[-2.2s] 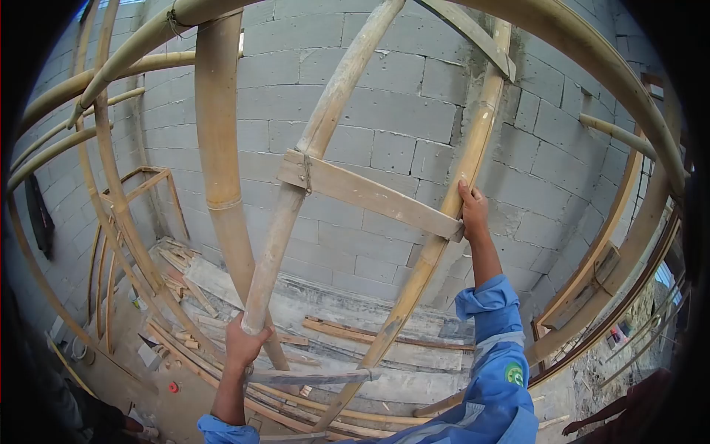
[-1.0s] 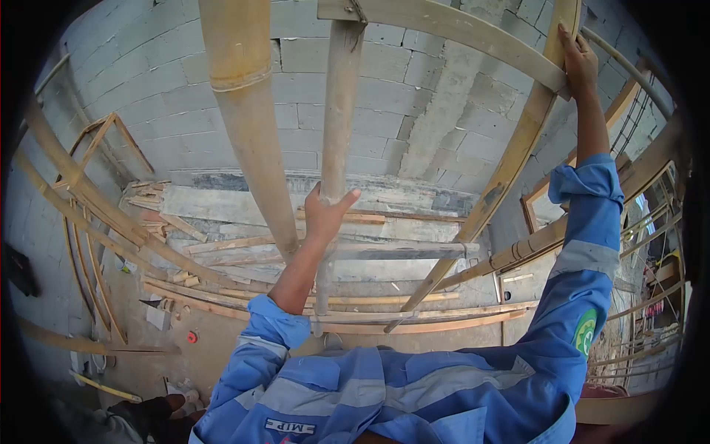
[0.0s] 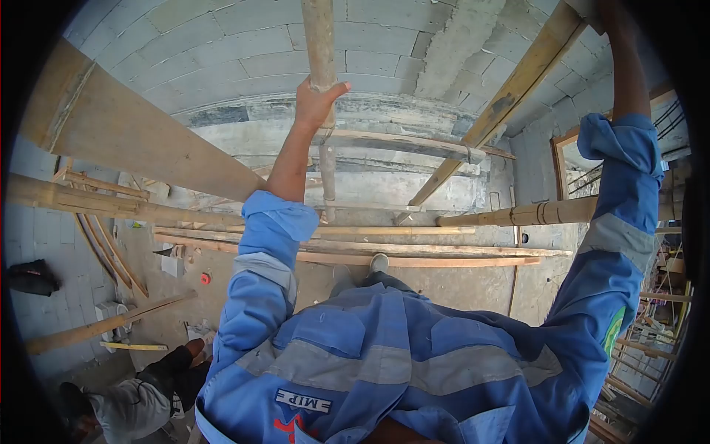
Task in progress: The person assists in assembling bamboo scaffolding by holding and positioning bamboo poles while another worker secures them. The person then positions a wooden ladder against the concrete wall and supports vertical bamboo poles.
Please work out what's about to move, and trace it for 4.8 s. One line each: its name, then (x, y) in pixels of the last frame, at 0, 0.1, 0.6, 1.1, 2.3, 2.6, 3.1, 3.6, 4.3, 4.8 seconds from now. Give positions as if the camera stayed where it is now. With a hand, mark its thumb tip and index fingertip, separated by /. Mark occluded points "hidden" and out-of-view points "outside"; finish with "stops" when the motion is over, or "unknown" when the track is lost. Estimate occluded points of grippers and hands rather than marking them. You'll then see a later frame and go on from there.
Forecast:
wooden ladder with bamboo rails: (410, 117) (423, 107) (458, 27) outside outside outside outside stops
left hand: (349, 87)/(336, 83) (360, 82)/(346, 79) (380, 73)/(368, 68) (373, 62)/(363, 57) (359, 49)/(347, 49) (358, 49)/(346, 50) (357, 48)/(345, 48) (378, 160)/(347, 137) (175, 197)/(128, 195) (207, 148)/(180, 144)

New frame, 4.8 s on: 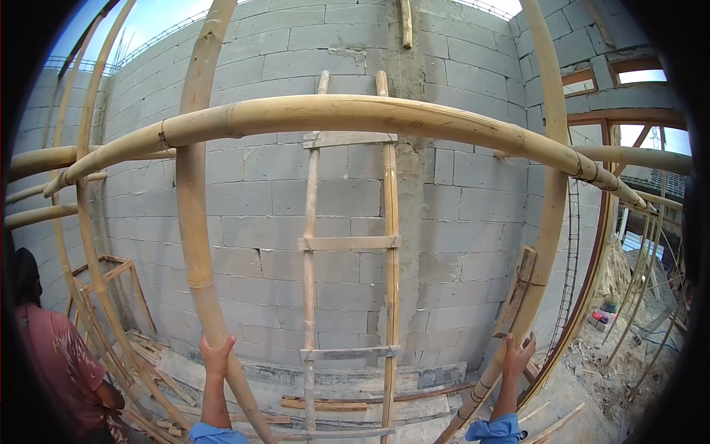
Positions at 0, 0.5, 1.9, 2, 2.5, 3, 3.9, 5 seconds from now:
left hand: (232, 338)/(219, 331) (230, 336)/(218, 332) (234, 349)/(213, 345) (237, 369)/(213, 361) outside unknown
right hand: (513, 336)/(532, 334) (501, 340)/(515, 339) (497, 340)/(515, 344) (488, 347)/(510, 348) (273, 416)/(291, 410) unknown

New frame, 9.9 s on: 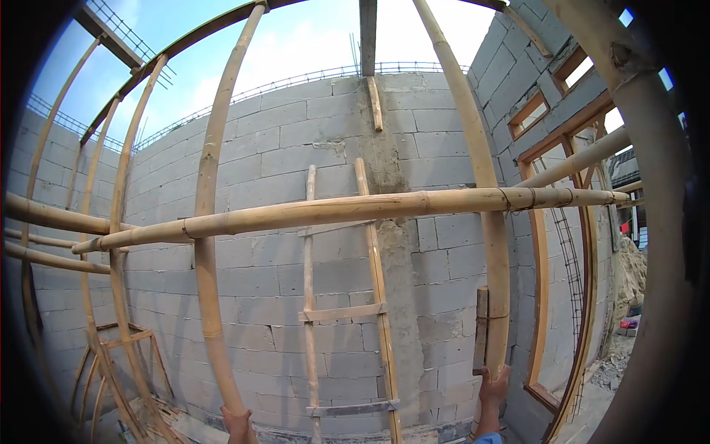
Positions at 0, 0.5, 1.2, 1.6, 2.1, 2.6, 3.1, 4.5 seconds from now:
left hand: (250, 413)/(228, 407) (251, 416)/(228, 407) (250, 415)/(229, 406) (250, 415)/(229, 407) (249, 415)/(230, 407) (249, 412)/(232, 407) outside unknown
right hand: (484, 367)/(501, 366) (483, 368)/(500, 365) (484, 367)/(500, 365) (483, 367)/(499, 365) (483, 368)/(499, 365) (488, 368)/(505, 365) outside outside

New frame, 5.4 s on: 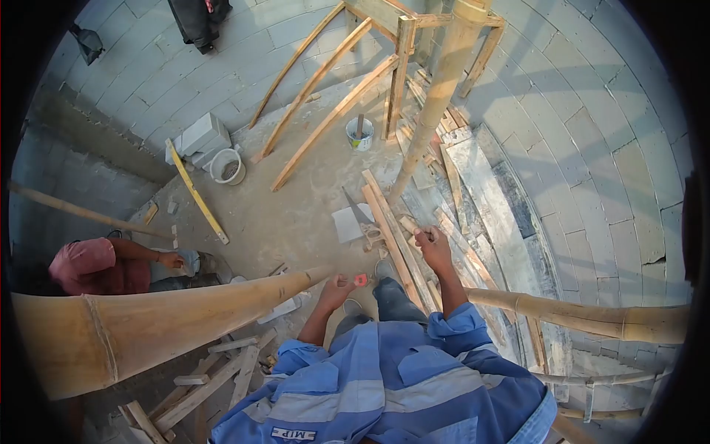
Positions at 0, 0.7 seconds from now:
left hand: (355, 283)/(344, 278) (339, 223)/(330, 228)
right hand: (417, 232)/(418, 232) (438, 56)/(465, 47)

